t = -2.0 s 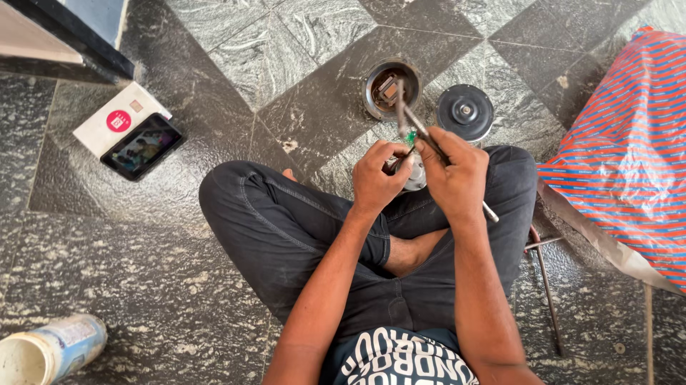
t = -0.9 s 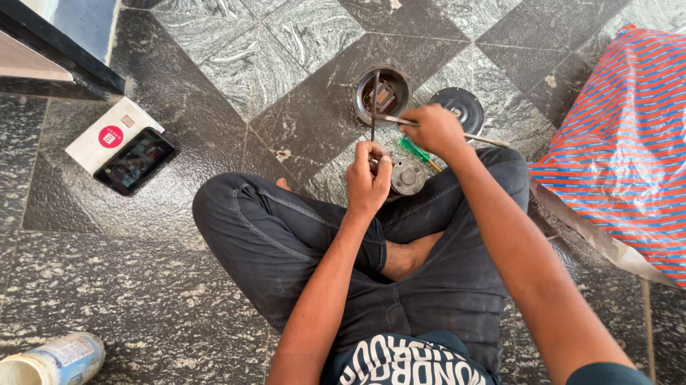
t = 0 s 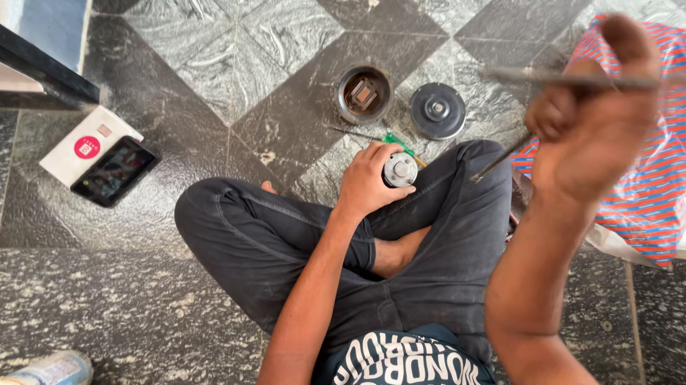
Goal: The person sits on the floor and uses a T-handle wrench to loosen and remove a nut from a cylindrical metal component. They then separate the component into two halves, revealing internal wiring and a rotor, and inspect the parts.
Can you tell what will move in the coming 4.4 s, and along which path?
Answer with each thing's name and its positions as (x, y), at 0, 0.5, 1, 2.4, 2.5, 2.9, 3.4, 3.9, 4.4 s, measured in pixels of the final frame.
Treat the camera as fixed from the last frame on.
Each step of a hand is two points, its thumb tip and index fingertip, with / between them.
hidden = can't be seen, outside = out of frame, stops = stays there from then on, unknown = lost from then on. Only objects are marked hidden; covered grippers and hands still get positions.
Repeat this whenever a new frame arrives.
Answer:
T-handle socket wrench: (552, 115) (498, 154) (498, 147) (472, 127) (471, 123) (461, 122) (453, 116) (482, 107) (473, 104)
cylindrical metal motor: (399, 171) (388, 163) (388, 164) (391, 162) (390, 162) (386, 158) (377, 157) (395, 156) (396, 147)
left hand: (412, 191)/(401, 150) (406, 181)/(387, 145) (406, 180)/(388, 142) (397, 187)/(390, 138) (397, 187)/(388, 137) (397, 182)/(382, 133) (390, 179)/(375, 134) (398, 180)/(395, 134) (404, 168)/(389, 123)
right hand: (646, 83)/(600, 58) (567, 119)/(534, 141) (584, 107)/(542, 125) (525, 103)/(499, 63) (516, 100)/(492, 61) (501, 96)/(473, 59) (477, 121)/(469, 76) (501, 87)/(499, 56) (492, 47)/(519, 57)

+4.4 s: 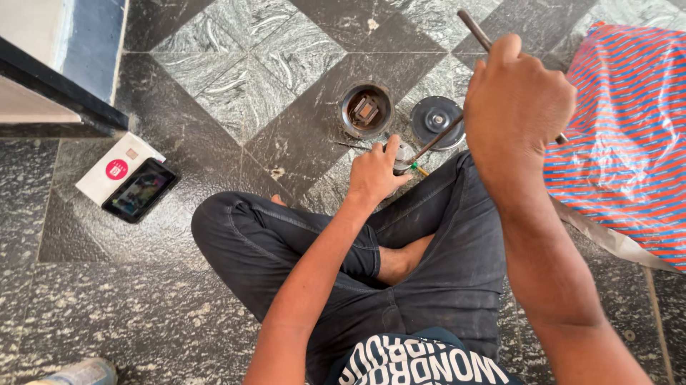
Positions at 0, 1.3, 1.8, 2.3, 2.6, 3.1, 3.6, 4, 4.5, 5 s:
T-handle socket wrench: (467, 114) (456, 100) (432, 110) (420, 98) (440, 109) (440, 125) (433, 120) (423, 122) (423, 112) (415, 122)
cylindrical metal motor: (401, 159) (395, 164) (386, 166) (383, 164) (386, 168) (383, 167) (381, 163) (385, 167) stops
left hand: (409, 179)/(393, 136) (408, 179)/(394, 136) (400, 183)/(391, 137) (396, 181)/(383, 136) (398, 190)/(391, 144) (395, 185)/(385, 139) (395, 184)/(381, 138) (398, 185)/(388, 138) stops
right hand: (481, 60)/(508, 67) (463, 61)/(479, 73) (425, 62)/(428, 69) (406, 71)/(416, 76) (501, 62)/(479, 90) (515, 75)/(467, 94) (471, 97)/(476, 68) (460, 67)/(423, 96) (420, 100)/(441, 101) (436, 95)/(423, 84)

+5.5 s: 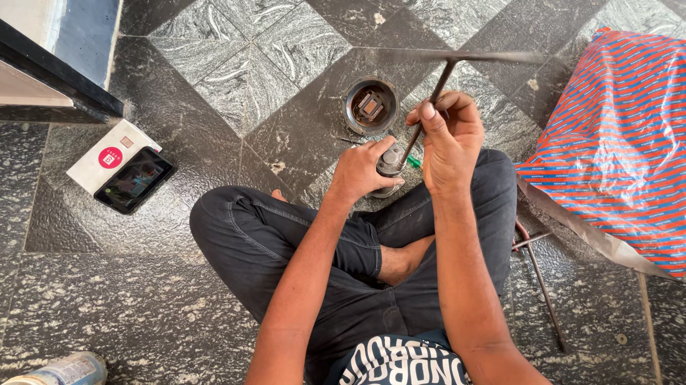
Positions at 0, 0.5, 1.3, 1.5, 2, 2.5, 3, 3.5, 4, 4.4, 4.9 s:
T-handle socket wrench: (432, 101) (432, 101) (442, 112) (450, 109) (436, 115) (442, 125) (442, 118) (437, 110) (444, 109) (461, 110) (453, 112)
right hand: (426, 107)/(441, 100) (441, 110)/(453, 85) (453, 115)/(435, 100) (463, 108)/(445, 108) (443, 117)/(439, 117) (456, 118)/(450, 113) (432, 126)/(448, 123) (444, 116)/(439, 104) (441, 120)/(437, 118) (469, 118)/(445, 114) (440, 126)/(447, 119)

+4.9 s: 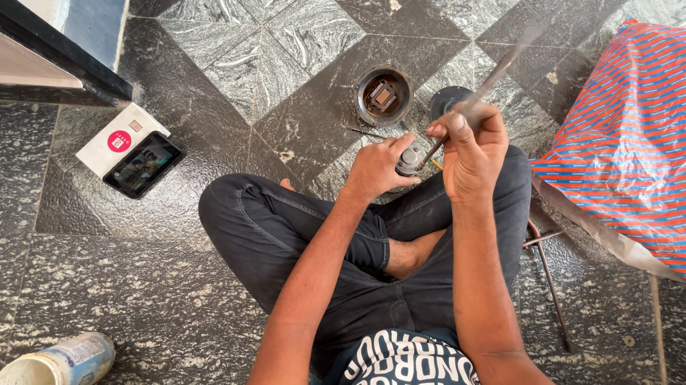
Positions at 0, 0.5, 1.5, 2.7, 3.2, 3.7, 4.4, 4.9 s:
T-handle socket wrench: (469, 104) (480, 113) (460, 111) (473, 121) (484, 114) (485, 111) (473, 124) (479, 115)
right hand: (456, 118)/(463, 111) (498, 111)/(465, 102) (474, 116)/(465, 103) (481, 126)/(488, 103) (483, 123)/(487, 112) (487, 119)/(492, 99) (484, 124)/(465, 127) (478, 123)/(487, 114)

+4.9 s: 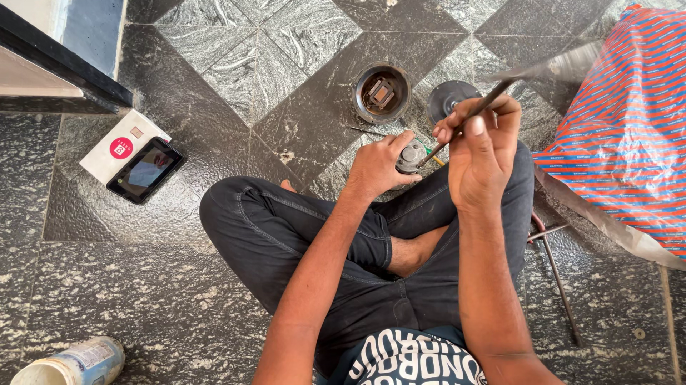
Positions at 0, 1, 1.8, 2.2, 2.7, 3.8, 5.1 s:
T-handle socket wrench: (478, 109) (495, 155) (490, 105) (491, 117) (488, 94) (481, 112) (490, 94)
right hand: (477, 117)/(486, 108) (533, 121)/(489, 117) (484, 114)/(488, 107) (503, 117)/(465, 113) (480, 114)/(477, 103) (492, 115)/(466, 116) (512, 73)/(521, 5)

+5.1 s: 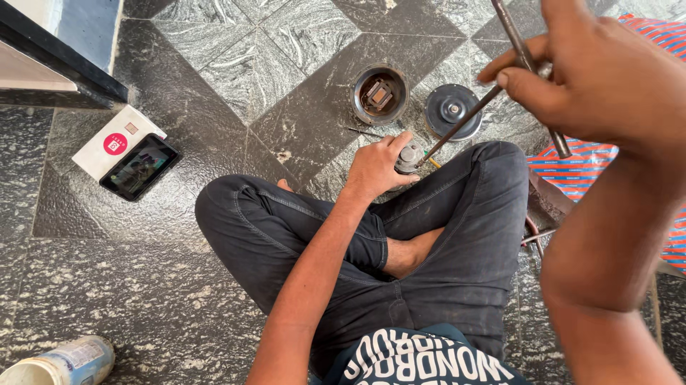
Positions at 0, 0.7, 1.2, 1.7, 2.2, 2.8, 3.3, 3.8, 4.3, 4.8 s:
T-handle socket wrench: (488, 98) (463, 116) (502, 130) (493, 132) (475, 109) (473, 121) (462, 119) (486, 114) (541, 170) (443, 289)
right hand: (510, 78)/(519, 12) (485, 94)/(473, 98) outside/(564, 67) (470, 84)/(515, 100) (564, 57)/(516, 65) (537, 69)/(493, 86) (517, 97)/(480, 85) (521, 117)/(527, 68) (605, 118)/(539, 148) (405, 276)/(404, 268)

